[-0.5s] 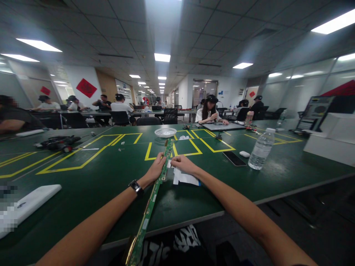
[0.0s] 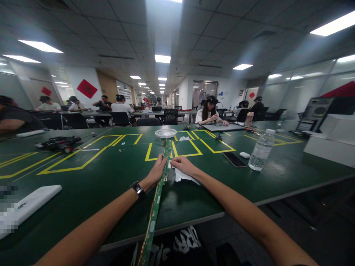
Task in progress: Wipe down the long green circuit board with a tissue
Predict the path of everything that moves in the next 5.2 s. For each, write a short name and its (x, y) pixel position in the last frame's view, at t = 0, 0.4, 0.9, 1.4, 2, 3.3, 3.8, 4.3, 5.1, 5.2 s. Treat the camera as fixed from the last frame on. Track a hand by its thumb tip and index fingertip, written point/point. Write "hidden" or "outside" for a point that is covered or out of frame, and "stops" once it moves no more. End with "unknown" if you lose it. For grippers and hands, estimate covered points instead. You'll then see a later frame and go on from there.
long green circuit board: (159, 189) (159, 189) (176, 164) (178, 160) (182, 162) (181, 178) (180, 172) (170, 172) (166, 181) (166, 181)
white tissue-like strip with blue tip: (185, 176) (184, 176) (198, 167) (199, 166) (199, 166) (199, 166) (199, 166) (199, 166) (197, 170) (197, 170)
left hand: (168, 158)/(168, 157) (169, 159)/(169, 158) (154, 152)/(154, 150) (161, 157)/(162, 154) (164, 160)/(165, 156) (160, 162)/(163, 160) (167, 163)/(166, 169) (161, 158)/(161, 159) (163, 156)/(164, 157) (163, 156)/(165, 158)
right hand: (170, 163)/(175, 168) (171, 163)/(175, 168) (197, 155)/(200, 157) (196, 157)/(196, 156) (194, 157)/(195, 150) (172, 172)/(171, 164) (179, 164)/(178, 164) (172, 163)/(171, 161) (194, 161)/(199, 157) (195, 163)/(198, 160)

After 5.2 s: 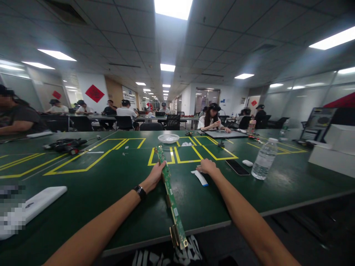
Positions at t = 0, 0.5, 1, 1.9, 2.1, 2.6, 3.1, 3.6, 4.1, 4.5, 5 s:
long green circuit board: (169, 187) (169, 189) (167, 192) (165, 192) (164, 193) (164, 192) (164, 191) (180, 167) (183, 165) (185, 158) (181, 157)
white tissue-like strip with blue tip: (200, 177) (200, 179) (192, 180) (193, 180) (193, 182) (192, 183) (192, 180) (204, 174) stops
left hand: (167, 162)/(168, 164) (169, 163)/(169, 167) (172, 165)/(174, 167) (173, 165)/(174, 168) (173, 167)/(175, 170) (174, 168)/(176, 169) (171, 163)/(172, 165) (160, 159)/(161, 159) (165, 164)/(166, 163) (166, 164)/(167, 163) (169, 172)/(169, 170)
right hand: (197, 170)/(201, 167) (190, 169)/(188, 165) (177, 169)/(179, 171) (177, 170)/(179, 173) (177, 171)/(178, 175) (175, 172)/(177, 176) (177, 168)/(178, 172) (200, 161)/(205, 161) (196, 164)/(196, 163) (196, 164)/(194, 159) (196, 163)/(194, 157)

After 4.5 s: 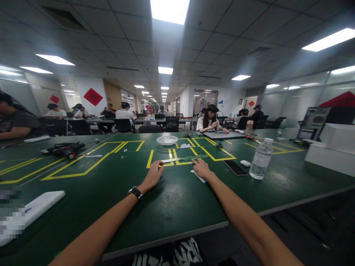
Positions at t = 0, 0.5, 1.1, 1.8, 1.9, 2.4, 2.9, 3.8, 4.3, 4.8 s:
long green circuit board: (183, 159) (180, 158) (180, 157) (191, 180) (192, 180) (183, 173) (155, 188) (155, 190) (157, 191) (157, 193)
white tissue-like strip with blue tip: (199, 176) (199, 176) (199, 176) (199, 176) (199, 176) (199, 176) (193, 171) (182, 172) (176, 178) (177, 181)
left hand: (164, 166)/(165, 165) (167, 174)/(168, 172) (166, 171)/(168, 169) (162, 166)/(164, 166) (163, 168)/(165, 167) (168, 168)/(171, 169) (163, 163)/(163, 166) (162, 162)/(165, 168) (165, 163)/(166, 169) (165, 164)/(166, 168)
right hand: (194, 165)/(193, 160) (194, 164)/(192, 158) (193, 164)/(192, 158) (186, 165)/(185, 161) (183, 167)/(185, 162) (179, 170)/(179, 170) (190, 163)/(193, 163) (184, 169)/(185, 166) (171, 169)/(172, 172) (169, 172)/(171, 176)

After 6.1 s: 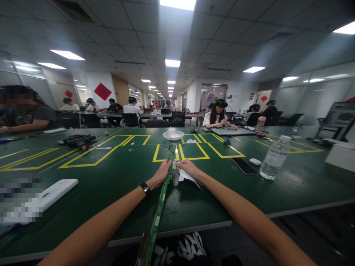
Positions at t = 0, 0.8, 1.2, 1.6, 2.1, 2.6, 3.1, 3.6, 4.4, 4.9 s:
long green circuit board: (165, 187) (168, 189) (183, 165) (185, 163) (190, 158) (192, 165) (191, 170) (176, 175) (166, 177) (167, 180)
white tissue-like strip with blue tip: (187, 176) (191, 177) (206, 170) (210, 169) (210, 169) (210, 169) (210, 169) (210, 169) (199, 166) (200, 167)
left hand: (173, 161)/(174, 163) (175, 162)/(177, 163) (166, 160)/(166, 158) (169, 162)/(169, 159) (175, 172)/(179, 168) (186, 181)/(192, 181) (181, 168)/(183, 167) unknown
right hand: (175, 165)/(178, 170) (179, 165)/(181, 170) (204, 160)/(206, 155) (203, 161)/(202, 157) (204, 160)/(201, 156) (198, 158)/(200, 157) (188, 167)/(187, 164) (172, 170)/(171, 160) (196, 159)/(198, 159) (199, 162)/(202, 159)

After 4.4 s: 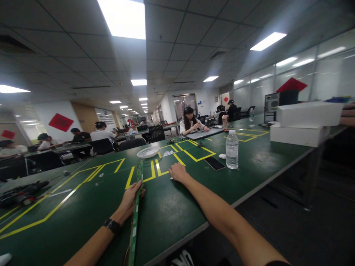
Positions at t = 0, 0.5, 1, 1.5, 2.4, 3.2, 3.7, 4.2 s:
long green circuit board: (137, 201) (138, 204) (136, 204) (138, 206) (138, 207) (140, 208) (142, 207) (143, 206)
white tissue-like strip with blue tip: (173, 177) (175, 177) (168, 184) (165, 188) (162, 189) stops
left hand: (143, 181)/(141, 185) (142, 181)/(140, 186) (140, 181)/(140, 185) (145, 182)/(146, 183) (146, 183)/(148, 184) stops
right hand: (169, 170)/(172, 169) (173, 172)/(176, 168) (161, 178)/(162, 175) (151, 178)/(154, 183) (149, 180)/(151, 183) stops

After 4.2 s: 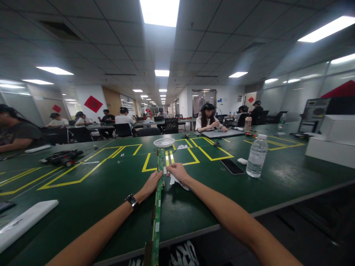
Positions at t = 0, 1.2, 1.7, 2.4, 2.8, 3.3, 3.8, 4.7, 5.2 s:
long green circuit board: (159, 192) (159, 188) (159, 187) (158, 188) (157, 186) (157, 187) (158, 186) stops

